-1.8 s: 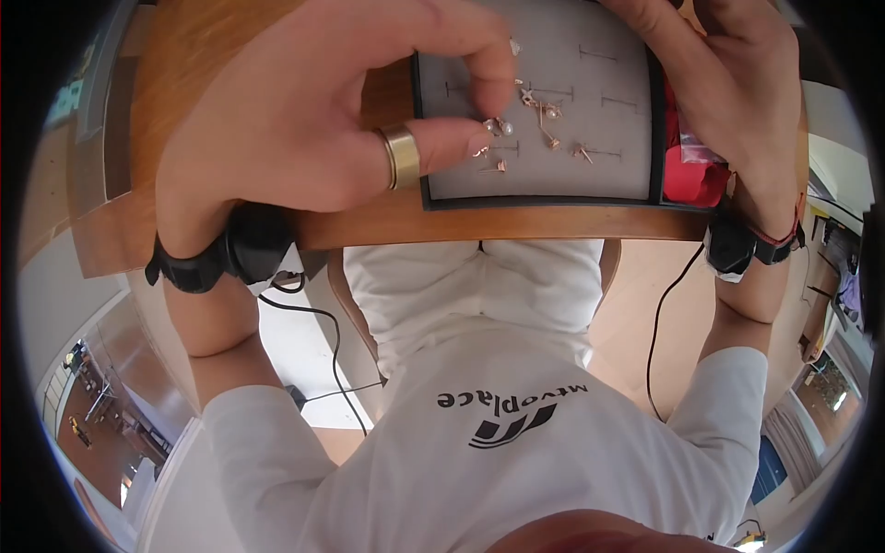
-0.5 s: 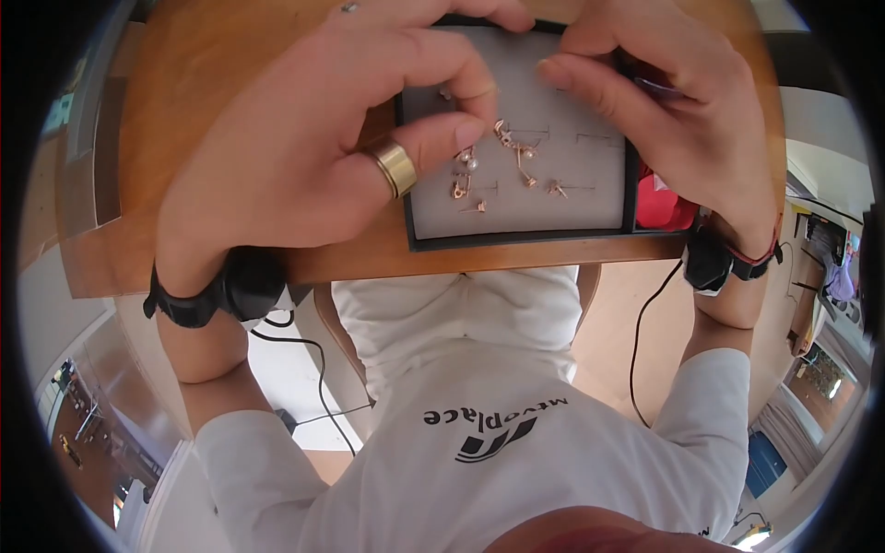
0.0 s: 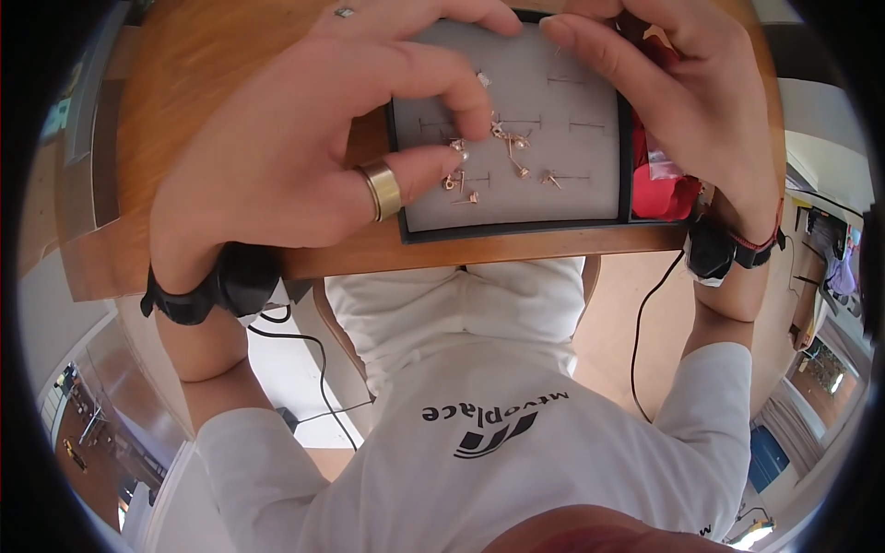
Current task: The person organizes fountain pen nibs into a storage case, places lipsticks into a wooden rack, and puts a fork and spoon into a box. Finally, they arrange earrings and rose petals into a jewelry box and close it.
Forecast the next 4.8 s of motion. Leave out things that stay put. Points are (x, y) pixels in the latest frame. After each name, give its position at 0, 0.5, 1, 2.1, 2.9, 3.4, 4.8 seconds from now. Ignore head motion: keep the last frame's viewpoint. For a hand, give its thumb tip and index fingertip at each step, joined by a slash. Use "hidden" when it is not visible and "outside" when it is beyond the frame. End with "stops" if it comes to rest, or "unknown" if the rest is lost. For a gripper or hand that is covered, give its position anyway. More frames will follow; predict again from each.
round crystal halo stud earring: (456, 145) (465, 125) hidden (465, 48) (490, 60) (481, 26) (490, 42)
pearl stud earring: (465, 156) (474, 130) hidden (481, 46) (517, 70) (555, 83) (555, 83)
left hand: (422, 148)/(442, 138) (426, 129)/(448, 111) (453, 62)/(439, 33) (430, 74)/(455, 16) (460, 82)/(487, 5) (469, 44)/outside (465, 63)/(508, 19)
right hand: (567, 42)/(600, 50) (573, 34)/(602, 41) (564, 61)/(590, 60) (576, 115)/(577, 92) (549, 96)/(543, 71) (631, 78)/(626, 58) (606, 105)/(607, 85)

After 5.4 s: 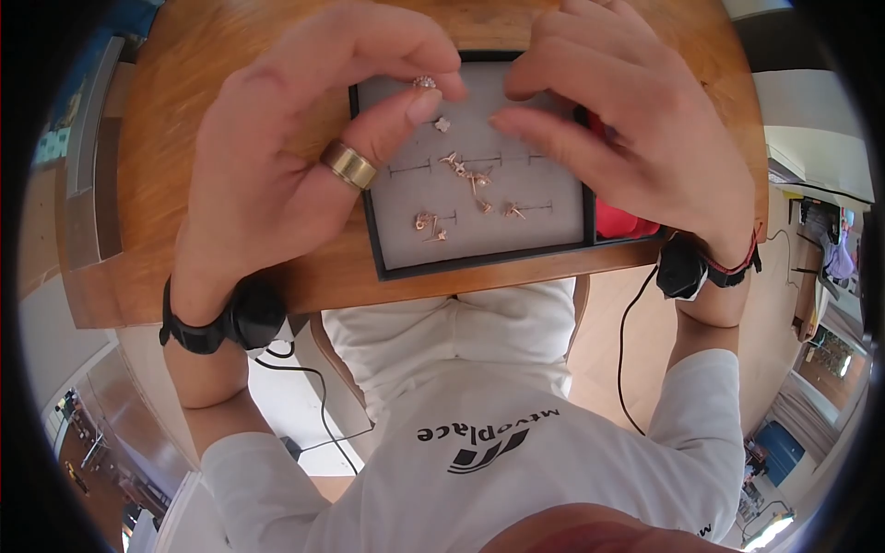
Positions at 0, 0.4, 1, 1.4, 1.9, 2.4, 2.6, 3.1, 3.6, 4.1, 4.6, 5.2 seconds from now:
round crystal halo stud earring: (425, 83) (431, 116) (413, 145) (388, 160) (389, 171) hidden hidden hidden hidden hidden (395, 170) (395, 170)
round crystal halo stud earring: (481, 180) (481, 180) (481, 180) (476, 172) (469, 163) (475, 165) (475, 162) (479, 141) (481, 142) (432, 125) (489, 77) (469, 83)
left hand: (416, 107)/(453, 70) (407, 125)/(438, 93) (388, 173)/(397, 144) (354, 183)/(379, 158) (354, 190)/(369, 165) (378, 169)/(389, 108) (374, 177)/(366, 127) (377, 175)/(367, 152) (379, 174)/(378, 140) (413, 144)/(414, 101) (402, 122)/(409, 79) (409, 94)/(421, 57)
right hand: (525, 130)/(542, 106) (517, 154)/(522, 125) (498, 197)/(491, 172) (496, 186)/(486, 169) (499, 184)/(486, 155) (497, 181)/(487, 155) (499, 180)/(493, 149) (506, 166)/(513, 138) (511, 161)/(519, 137) (471, 146)/(463, 129) (513, 51)/(517, 70) (513, 105)/(530, 88)

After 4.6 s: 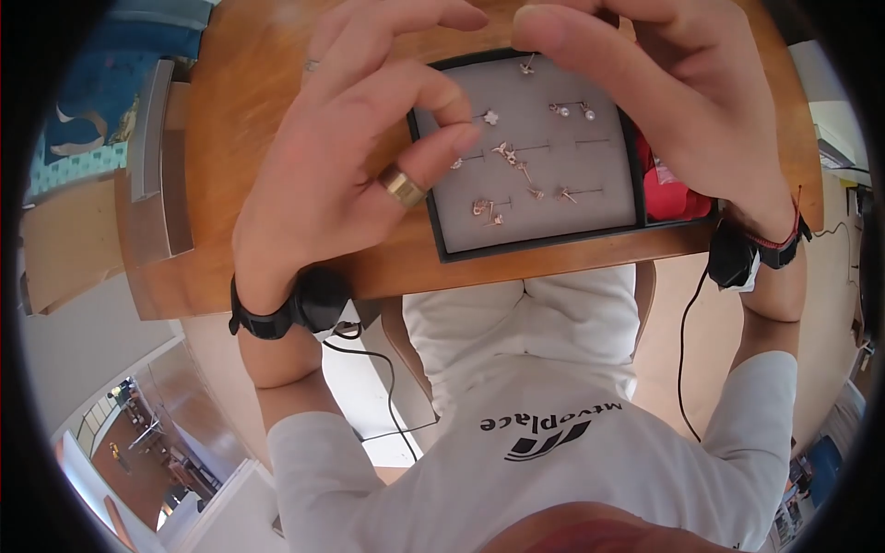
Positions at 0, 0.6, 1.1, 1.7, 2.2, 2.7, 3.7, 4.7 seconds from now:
curved rose-gold fishtail earring: (501, 148) (501, 148) (501, 148) (501, 148) (501, 148) (501, 148) (516, 149) (497, 103)
round crystal halo stud earring: (527, 66) (510, 73) (496, 79) hidden hidden hidden hidden (503, 150)
left hand: (458, 113)/(457, 74) (460, 89)/(466, 54) (451, 96)/(443, 58) (435, 118)/(438, 98) (450, 147)/(455, 123) (472, 164)/(483, 142) (489, 164)/(503, 139) (482, 91)/(500, 89)
right hand: (542, 41)/(551, 58) (558, 92)/(571, 75) (521, 65)/(530, 74) (541, 63)/(553, 54) (561, 71)/(563, 61) (569, 113)/(580, 106) (561, 143)/(578, 125) unknown

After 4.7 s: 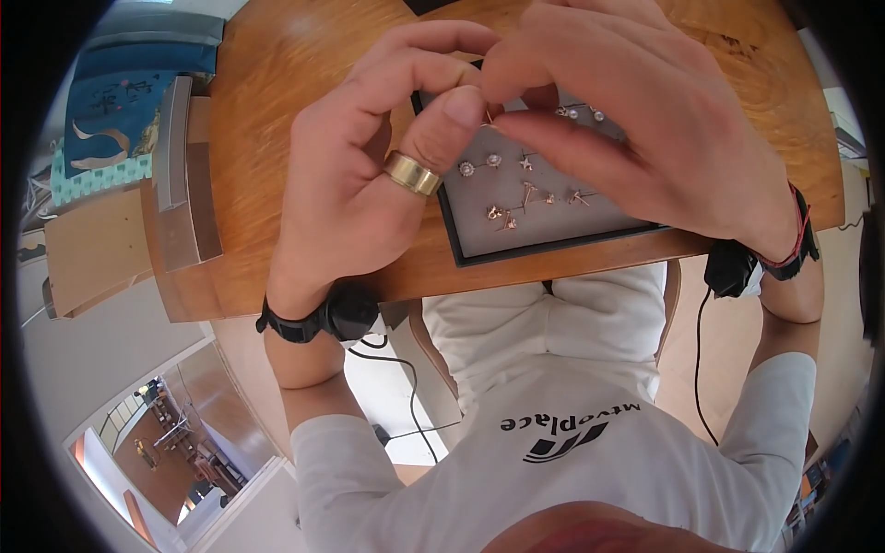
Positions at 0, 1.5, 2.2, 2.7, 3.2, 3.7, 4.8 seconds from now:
curved rose-gold fishtail earring: (488, 113) (493, 79) (490, 80) (493, 85) (501, 88) (499, 88) hidden
left hand: (467, 106)/(488, 100) (456, 114)/(475, 77) (463, 127)/(473, 79) (448, 128)/(451, 85) (473, 128)/(482, 89) (477, 127)/(482, 91) (481, 154)/(489, 127)

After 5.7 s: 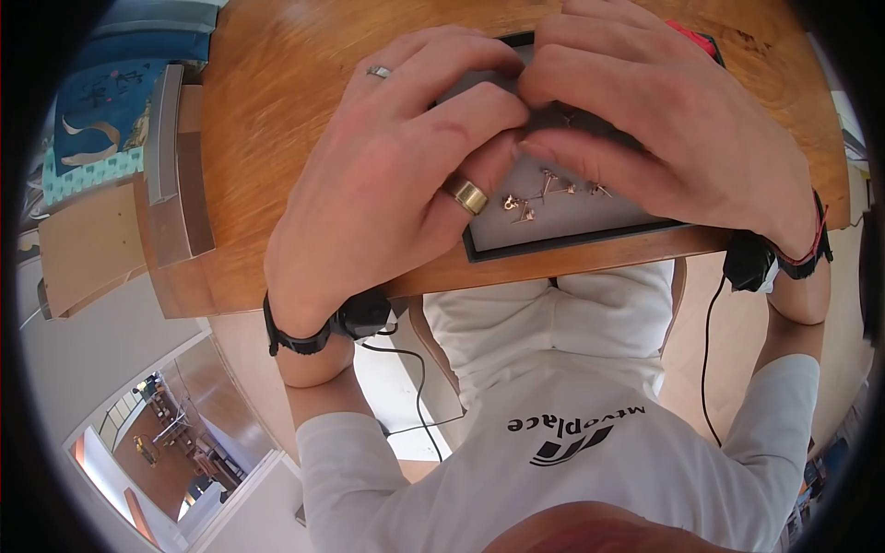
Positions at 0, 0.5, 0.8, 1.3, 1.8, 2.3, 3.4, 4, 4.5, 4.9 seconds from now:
small crystal stud earring: (568, 188) (568, 188) (568, 188) (568, 188) (568, 188) (568, 188) (646, 131) hidden hidden hidden
small crystal stud earring: (548, 177) (548, 177) (548, 177) (548, 177) (548, 177) (551, 179) (568, 112) (595, 112) (616, 113) (631, 114)
right hand: (553, 155)/(577, 109) (553, 162)/(572, 111) (553, 155)/(572, 112) (567, 145)/(571, 115) (590, 112)/(588, 99) (606, 138)/(604, 123) (658, 157)/(657, 144) (701, 159)/(700, 143) (689, 168)/(686, 152) (687, 159)/(681, 142)

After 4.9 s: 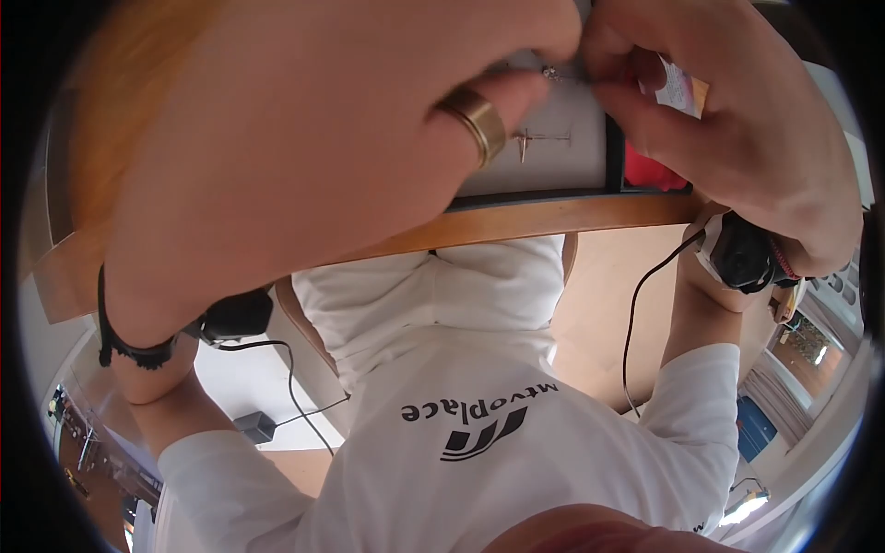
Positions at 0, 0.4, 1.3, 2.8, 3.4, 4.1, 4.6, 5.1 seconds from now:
rose-gold stud earring with long post: (523, 142) (523, 142) (523, 142) (523, 142) (522, 130) (580, 171) (512, 153) (508, 164)
left hand: (463, 185)/(469, 169) (486, 95)/(495, 69) (461, 49)/(463, 24) (374, 116)/(378, 92) (376, 159)/(383, 129) (388, 127)/(391, 102) (379, 129)/(386, 100) (368, 152)/(378, 127)
right hand: (609, 129)/(607, 110) (681, 98)/(677, 75) (639, 78)/(630, 52) (499, 221)/(466, 202) (553, 143)/(523, 133) (601, 211)/(578, 190) (539, 170)/(524, 152) (535, 179)/(521, 167)

